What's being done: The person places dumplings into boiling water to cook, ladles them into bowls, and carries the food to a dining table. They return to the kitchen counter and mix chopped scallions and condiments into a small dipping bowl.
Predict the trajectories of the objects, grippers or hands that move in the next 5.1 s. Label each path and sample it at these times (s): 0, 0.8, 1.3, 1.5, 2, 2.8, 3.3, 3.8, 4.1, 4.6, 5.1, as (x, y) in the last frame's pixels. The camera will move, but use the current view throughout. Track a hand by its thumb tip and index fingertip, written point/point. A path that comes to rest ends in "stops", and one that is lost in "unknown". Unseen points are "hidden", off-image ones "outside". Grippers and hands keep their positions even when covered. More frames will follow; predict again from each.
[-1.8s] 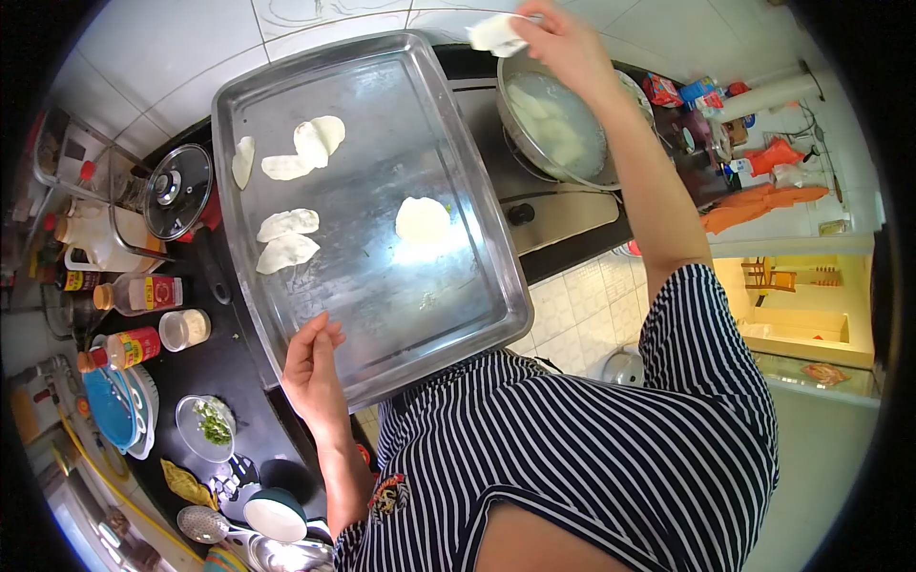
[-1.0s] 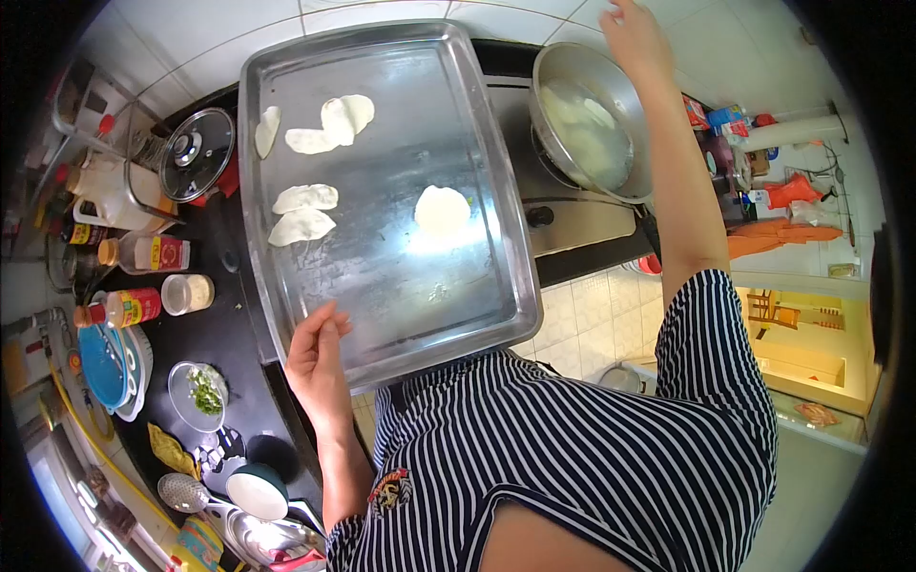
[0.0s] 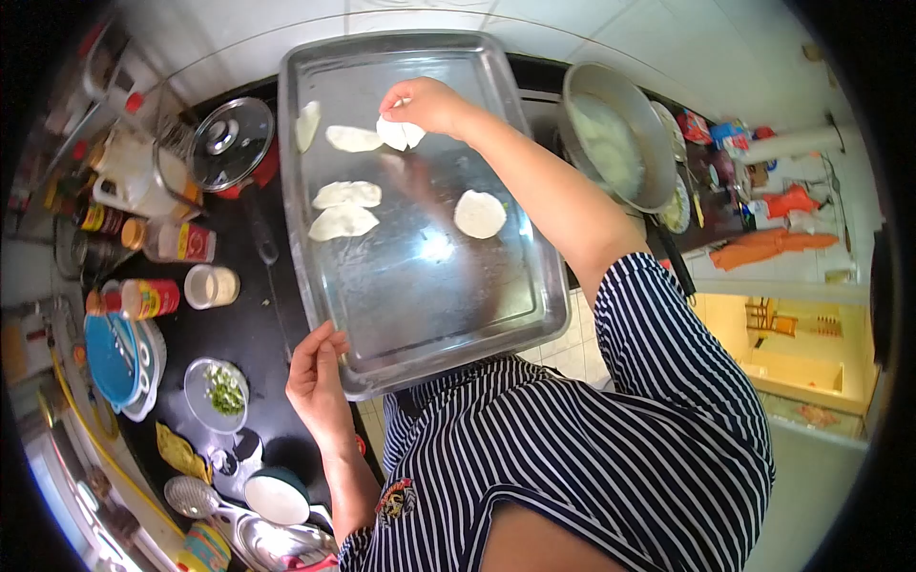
pair of white dumplings: (399, 132) (645, 173) hidden hidden hidden hidden hidden hidden hidden hidden hidden
white dumpling: (353, 139) (353, 139) (353, 139) (353, 139) (347, 176) (493, 81) (598, 98) hidden hidden hidden hidden
white dumpling: (346, 194) (346, 194) (346, 194) (346, 194) (346, 194) (477, 106) hidden hidden hidden hidden hidden
white dumpling: (343, 222) (343, 222) (343, 222) (343, 222) (343, 222) (343, 222) (343, 222) (343, 222) (357, 229) (341, 124) (432, 93)
white dumpling: (308, 124) (308, 124) (308, 124) (308, 124) (308, 124) (308, 124) (308, 124) (308, 124) (308, 124) (308, 124) (422, 69)
left hand: (324, 343)/(326, 325) (396, 307)/(399, 289) (351, 330)/(353, 312) (336, 347)/(337, 329) (294, 372)/(296, 353) (363, 320)/(366, 301) (374, 332)/(377, 313) (352, 336)/(353, 317) (340, 359)/(340, 340) (315, 368)/(315, 352) (312, 339)/(317, 322)
right hand: (386, 118)/(384, 113) (653, 154)/(653, 151) (538, 41)/(533, 31) (367, 130)/(372, 117) (335, 180)/(329, 162) (484, 80)/(480, 72) (607, 87)/(609, 84) (429, 116)/(417, 109) (329, 229)/(327, 205) (325, 112)/(324, 98) (439, 69)/(445, 60)

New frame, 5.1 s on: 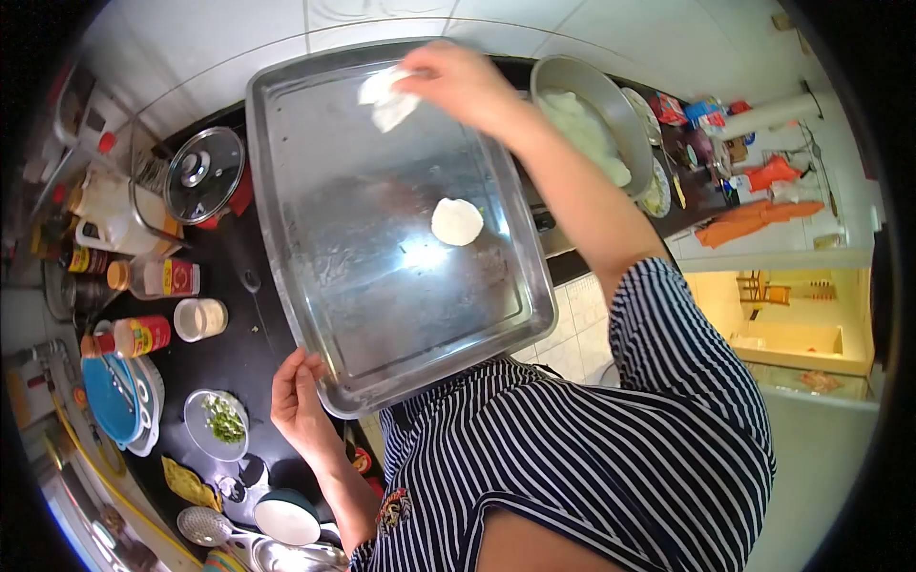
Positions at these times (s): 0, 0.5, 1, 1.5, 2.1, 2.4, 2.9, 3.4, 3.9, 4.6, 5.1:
white dumpling: (392, 109) (614, 172) (614, 172) (614, 172) hidden hidden hidden hidden hidden hidden hidden
white dumpling: (379, 86) (596, 118) hidden hidden hidden hidden hidden hidden hidden hidden hidden
round flat dumpling: (457, 222) (457, 222) (457, 222) (452, 235) (599, 174) (611, 167) (611, 167) hidden hidden hidden hidden
steel ladle with yellow handle: (673, 164) (673, 164) (673, 164) (673, 164) (673, 164) (673, 164) (673, 164) (676, 163) (705, 160) (711, 205) (649, 171)
left hand: (299, 368)/(302, 350) (337, 336)/(340, 318) (389, 316)/(390, 296) (371, 322)/(375, 305) (412, 340)/(411, 321) (512, 335)/(508, 318) (615, 279)/(607, 267) (645, 290)/(641, 282) (646, 277)/(641, 266) (672, 264)/(663, 255) (675, 265)/(659, 254)
right hand: (397, 83)/(403, 72) (608, 107)/(608, 107) (519, 208)/(520, 198) (464, 228)/(468, 219) (621, 171)/(618, 166) (672, 180)/(669, 172) (685, 227)/(687, 220) (682, 200)/(689, 189) (709, 195)/(712, 182) (728, 220)/(722, 208) (672, 202)/(668, 185)

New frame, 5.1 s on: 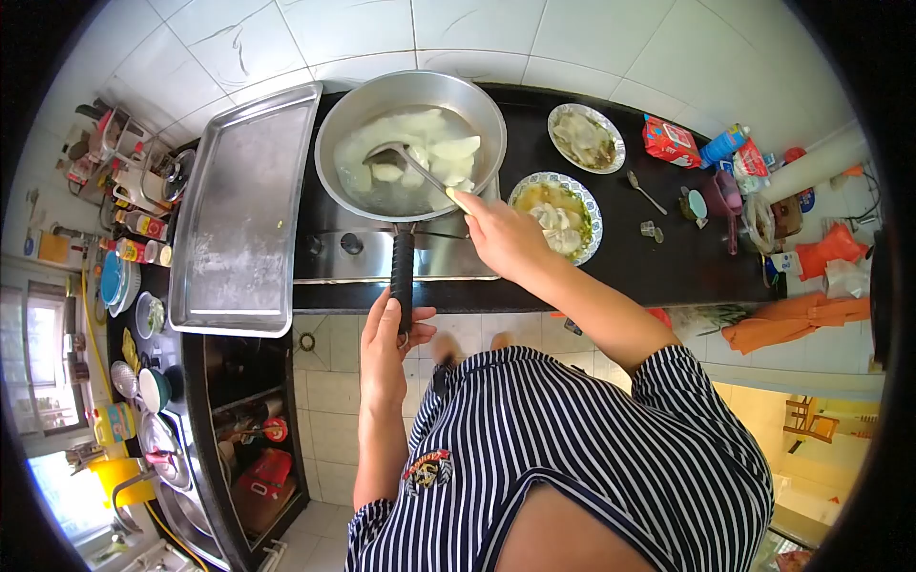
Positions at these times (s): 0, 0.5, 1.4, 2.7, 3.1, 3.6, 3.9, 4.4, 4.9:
steel ladle with yellow handle: (431, 176) (484, 144) (432, 152) (478, 151) (624, 126) (644, 139) (647, 149) (645, 154) (656, 148)
left hand: (390, 302)/(402, 287) (390, 301)/(400, 286) (390, 302)/(397, 286) (376, 288)/(399, 281) (380, 306)/(395, 301) (457, 358)/(457, 355) (471, 389)/(469, 387) (475, 407)/(473, 405) (485, 397)/(480, 393)
right hand: (473, 221)/(461, 193) (529, 179)/(511, 154) (479, 185)/(466, 165) (536, 189)/(519, 174) (674, 178)/(661, 167) (663, 174)/(657, 171) (657, 176)/(655, 169) (660, 171)/(661, 162) (684, 147)/(677, 147)

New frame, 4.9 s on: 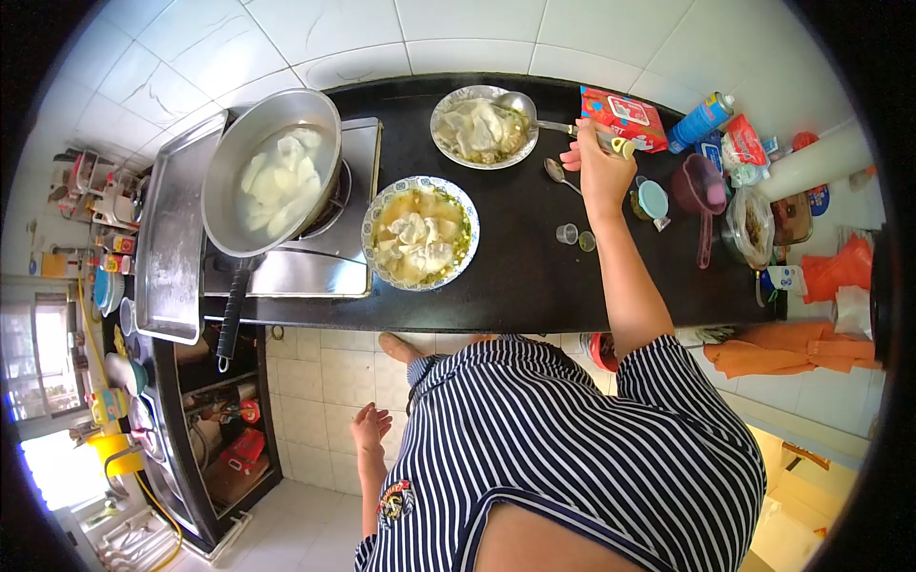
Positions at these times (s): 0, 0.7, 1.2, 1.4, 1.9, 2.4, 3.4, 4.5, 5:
steel ladle with yellow handle: (555, 127) (533, 128) (555, 136) (558, 127) (530, 106) (538, 132) (525, 111) (524, 126) (466, 216)
right hand: (584, 121)/(578, 123) (544, 161)/(541, 144) (582, 123)/(575, 133) (590, 116)/(581, 126) (545, 111)/(542, 104) (551, 150)/(553, 140) (540, 132)/(538, 118) (540, 153)/(539, 134) (511, 258)/(500, 248)

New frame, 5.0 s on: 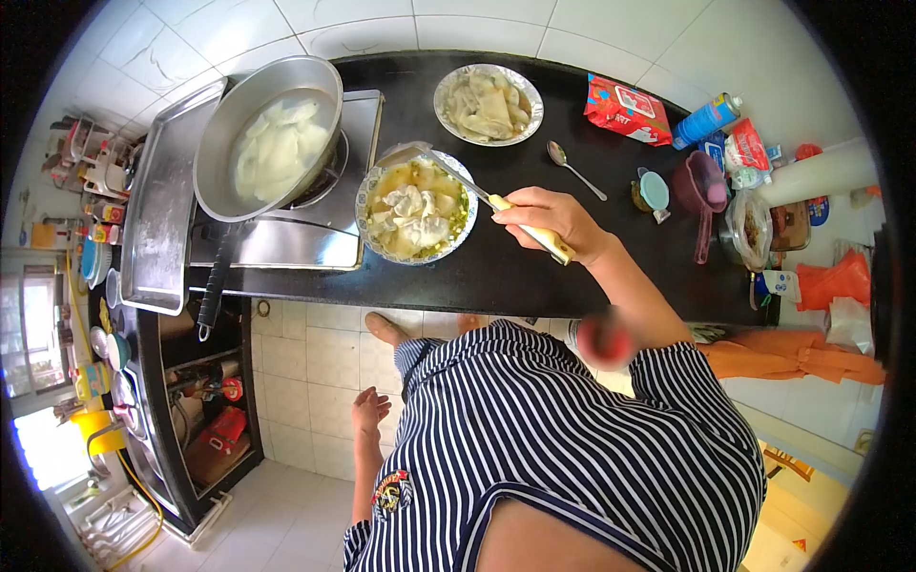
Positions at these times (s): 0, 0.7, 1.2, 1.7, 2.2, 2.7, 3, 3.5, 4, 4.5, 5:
steel ladle with yellow handle: (468, 184) (513, 193) (473, 205) (459, 200) (507, 204) (477, 198) (439, 199) (488, 208) (502, 190) (436, 192) (482, 206)
right hand: (513, 231)/(503, 219) (556, 182)/(544, 183) (512, 220)/(508, 206) (502, 240)/(495, 228) (550, 179)/(538, 187) (523, 192)/(515, 189) (493, 232)/(485, 221) (525, 198)/(522, 202) (550, 167)/(540, 174) (492, 223)/(485, 210) (526, 196)/(523, 201)

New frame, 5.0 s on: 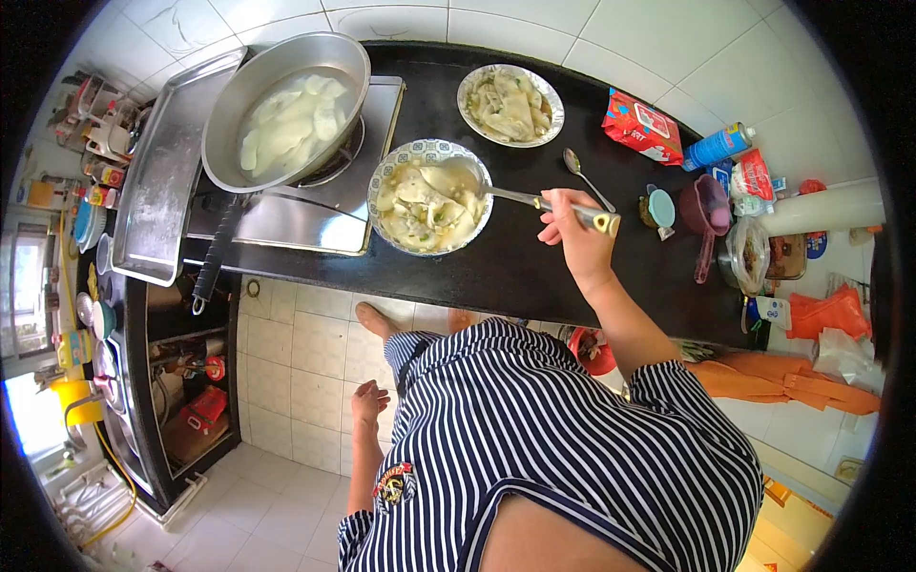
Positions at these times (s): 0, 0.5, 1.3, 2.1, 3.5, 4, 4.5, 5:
steel ladle with yellow handle: (515, 197) (518, 187) (486, 227) (572, 242) (262, 397) hidden hidden hidden
left hand: (374, 385)/(375, 380) (374, 384)/(376, 380) (371, 382)/(372, 378) (371, 371)/(372, 369) (205, 445)/(208, 441) (108, 436)/(106, 433) unknown
right hand: (549, 197)/(544, 201) (566, 175)/(556, 178) (540, 280)/(531, 275) (623, 280)/(609, 271) (200, 384)/(202, 385) (108, 354)/(112, 356) (89, 378)/(91, 380) (88, 381)/(91, 382)

